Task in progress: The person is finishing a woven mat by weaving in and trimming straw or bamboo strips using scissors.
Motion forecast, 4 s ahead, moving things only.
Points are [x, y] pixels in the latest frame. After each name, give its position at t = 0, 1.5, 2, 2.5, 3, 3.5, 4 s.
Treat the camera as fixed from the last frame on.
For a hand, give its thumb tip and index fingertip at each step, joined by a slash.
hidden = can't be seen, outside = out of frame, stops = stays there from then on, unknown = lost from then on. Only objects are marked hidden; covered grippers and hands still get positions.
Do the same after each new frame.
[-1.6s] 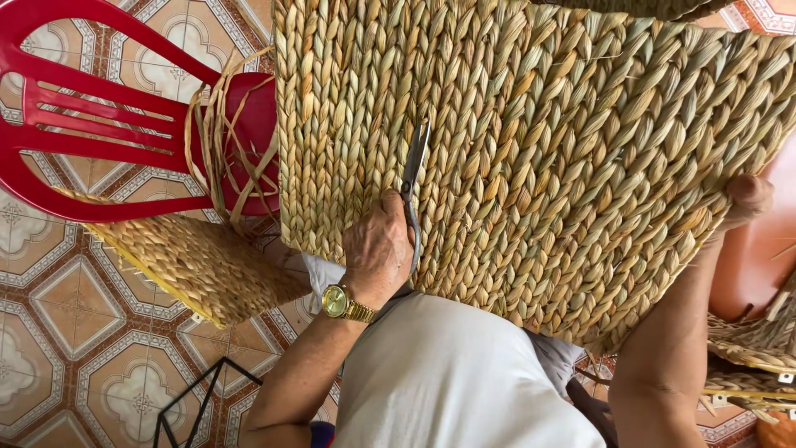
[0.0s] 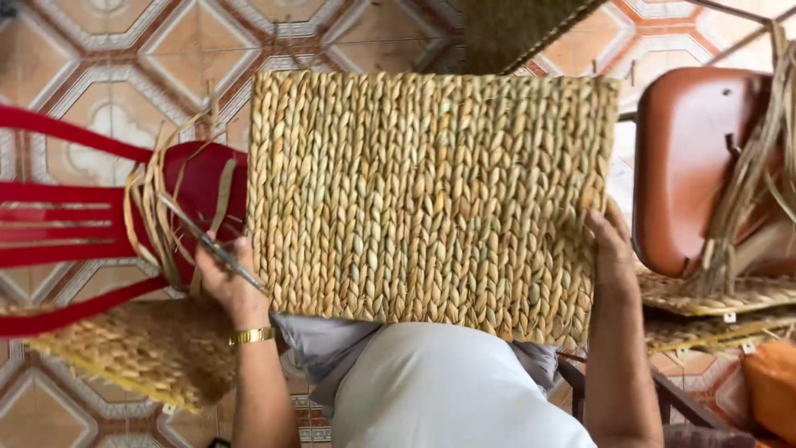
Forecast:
metal scissors: [214, 246] [342, 119] [374, 116] [400, 138] [398, 136] [397, 133] [401, 130]
finished woven straw mat: [429, 203] hidden outside stops
woven mat with yellow frame: [721, 333] [721, 333] [721, 333] [721, 333] [744, 311] [754, 309] [726, 313]
left hand: [243, 240]/[216, 233] [362, 122]/[349, 115] [388, 126]/[376, 120] [413, 150]/[401, 139] [411, 148]/[399, 139] [409, 148]/[398, 136] [413, 147]/[403, 133]

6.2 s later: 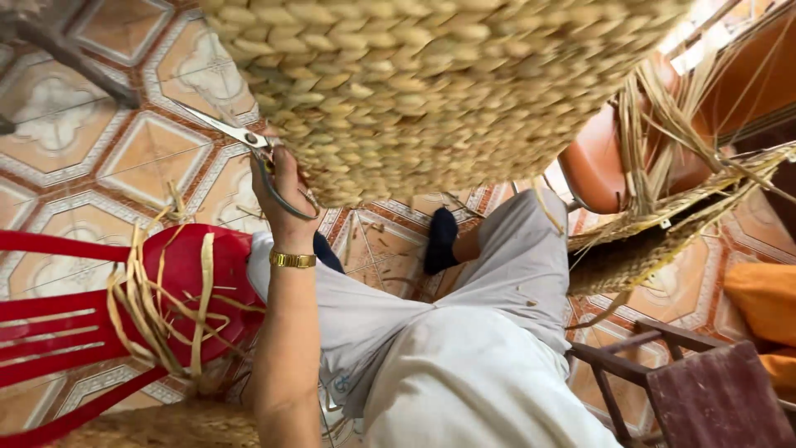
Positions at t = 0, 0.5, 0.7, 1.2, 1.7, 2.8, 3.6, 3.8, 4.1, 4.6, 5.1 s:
metal scissors: [259, 147] [193, 244] [159, 245] [181, 264] hidden [255, 248] stops
woven mat with yellow frame: [435, 87] [329, 130] [342, 137] [384, 159] [358, 173] [375, 166] [388, 173] [386, 171] [395, 167] [406, 148] [382, 137]
single flat straw strip: hidden hidden hidden hidden hidden hidden hidden hidden [643, 88] [715, 59] [530, 100]
left hand: [284, 150]/[278, 131] [213, 226]/[199, 224] [174, 229]/[166, 224] [198, 254]/[172, 271] [190, 264]/[172, 263] [399, 129]/[382, 44] [405, 125]/[382, 117] [410, 129]/[394, 114] [425, 121]/[414, 97] [439, 91]/[428, 23] [544, 90]/[535, 91]

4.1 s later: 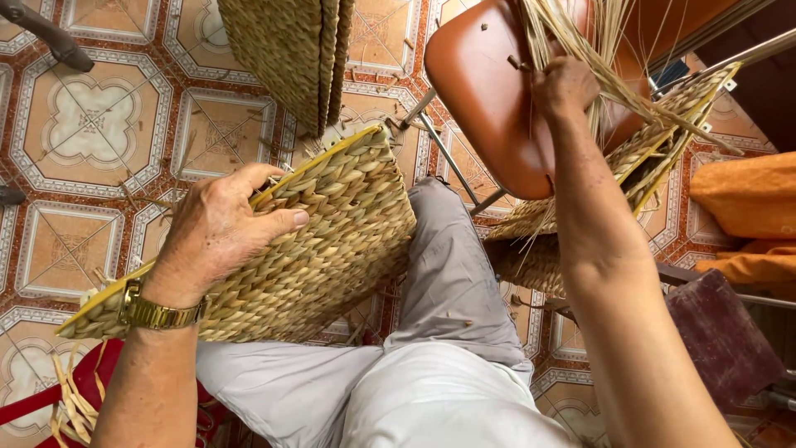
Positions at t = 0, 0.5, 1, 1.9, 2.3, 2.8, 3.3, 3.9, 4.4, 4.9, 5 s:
woven mat with yellow frame: [298, 255] [290, 253] [254, 257] [270, 258] [253, 261] [260, 259] [261, 261] [258, 261] [263, 278] [280, 269] [283, 267]
single flat straw strip: [553, 56] [613, 33] [416, 152] [185, 401] [304, 282] [336, 241] [350, 177] [364, 170] [404, 258] [343, 88] [335, 79]
left hand: [302, 216]/[285, 184] [294, 196]/[240, 135] [422, 152]/[417, 145] [184, 418]/[180, 401] [307, 292]/[304, 286] [338, 248]/[334, 254] [352, 181]/[350, 196] [362, 199]/[346, 186] [404, 272]/[409, 241] [314, 8]/[309, 34] [298, 13]/[293, 27]
right hand: [539, 79]/[545, 80] [611, 26]/[607, 36] [467, 238]/[459, 229] [365, 106]/[350, 91] [350, 142]/[342, 135] [365, 139]/[363, 135] [381, 147]/[371, 143] [398, 109]/[380, 125] [380, 152]/[374, 143] [376, 161]/[367, 147] [372, 154]/[369, 146]

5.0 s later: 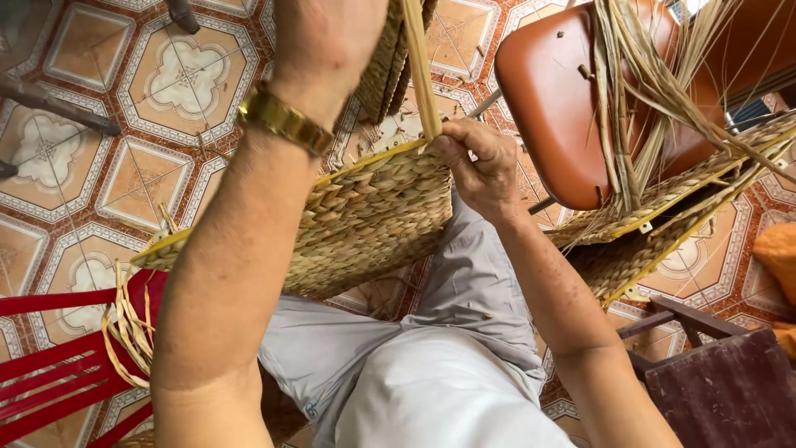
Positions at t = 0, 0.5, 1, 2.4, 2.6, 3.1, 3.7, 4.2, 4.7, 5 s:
woven mat with yellow frame: [336, 224] [343, 224] [337, 222] [336, 222] [338, 221] [338, 223] [315, 235] [320, 237] [324, 229] [338, 239]
single flat straw strip: [419, 62] [412, 77] [450, 70] [501, 89] [509, 90] [515, 101] [444, 94] [420, 219] [402, 144] [376, 35]
left hand: outside/[393, 9] [402, 47]/[447, 24] outside [475, 41]/[464, 41] [473, 64]/[459, 63] [474, 90]/[462, 89] [444, 200]/[447, 190] [391, 278]/[391, 282] unknown
right hand: [437, 139]/[436, 131] [437, 143]/[436, 142] [436, 155]/[435, 142] [448, 154]/[455, 136] [450, 155]/[457, 129] [447, 158]/[450, 139] [449, 141]/[448, 130] [460, 152]/[453, 146] [448, 164]/[445, 145] [449, 151]/[449, 143]

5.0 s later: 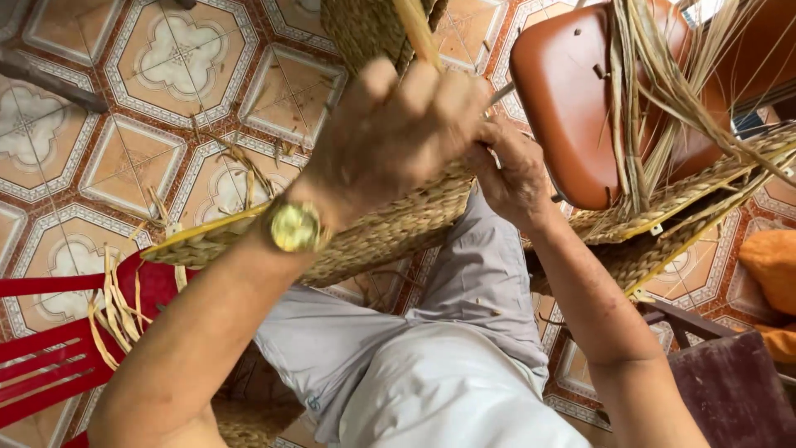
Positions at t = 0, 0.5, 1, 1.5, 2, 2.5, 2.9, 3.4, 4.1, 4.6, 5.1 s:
woven mat with yellow frame: [354, 236] [349, 224] [359, 223] [354, 221] [354, 222] [354, 217] [354, 216] [351, 220] [328, 228] [328, 231] [341, 228]
single flat straw strip: [417, 31] [465, 81] [485, 100] [484, 100] [485, 100] [467, 106] [480, 122] [473, 114] [491, 76] [474, 72] [436, 232]
left hand: [465, 99]/[466, 83] [436, 24]/[450, 25] [474, 48]/[476, 47] [470, 46]/[468, 53] [468, 59]/[463, 61] [466, 102]/[467, 63] [476, 112]/[481, 68] [468, 122]/[451, 79] [444, 167]/[444, 151] [447, 148]/[442, 158] [420, 315]/[413, 315]
right hand: [467, 152]/[468, 143] [448, 163]/[454, 148] [451, 159]/[462, 146] [454, 160]/[462, 142] [457, 153]/[462, 136] [458, 154]/[460, 135] [458, 151]/[460, 130] [452, 159]/[456, 132] [474, 139]/[451, 135] [472, 135]/[447, 133] [475, 145]/[474, 138]

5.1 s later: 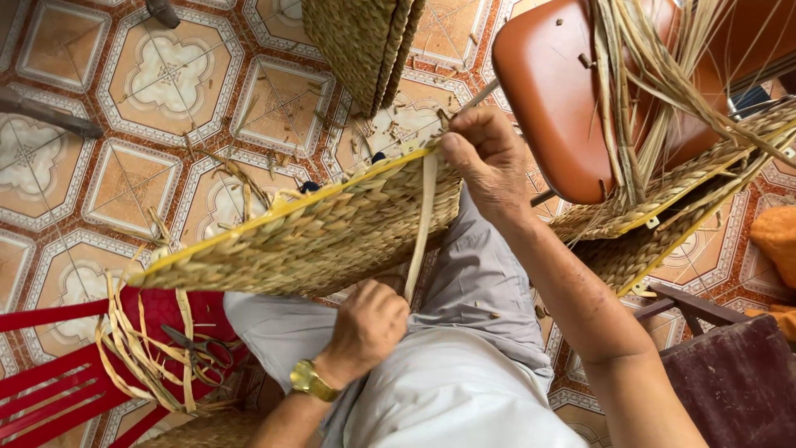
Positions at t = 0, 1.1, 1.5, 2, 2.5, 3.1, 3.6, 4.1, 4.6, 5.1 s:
woven mat with yellow frame: [323, 233] [301, 236] [303, 228] [313, 241] [330, 235] [340, 236] [338, 231] [336, 230] [305, 238] [301, 243]
single flat straw strip: [423, 230] [418, 193] [427, 238] [411, 68] [416, 78] [478, 63] [475, 60] [470, 66] [457, 56] [441, 71]
left hand: [411, 315]/[405, 315] [402, 211]/[396, 214] [427, 249]/[427, 258] [399, 127]/[423, 94] [403, 24]/[401, 6] [481, 27]/[474, 35] [465, 63]/[452, 72] [458, 84]/[442, 87] [424, 172]/[411, 160] [427, 171]/[427, 172]
right hand: [454, 140]/[454, 132] [469, 155]/[459, 150] [450, 153]/[449, 150] [445, 160]/[450, 156] [429, 174]/[440, 157] [438, 164]/[444, 154] [443, 159]/[447, 154] [444, 152]/[440, 142] [445, 151]/[436, 138] [450, 153]/[436, 150]

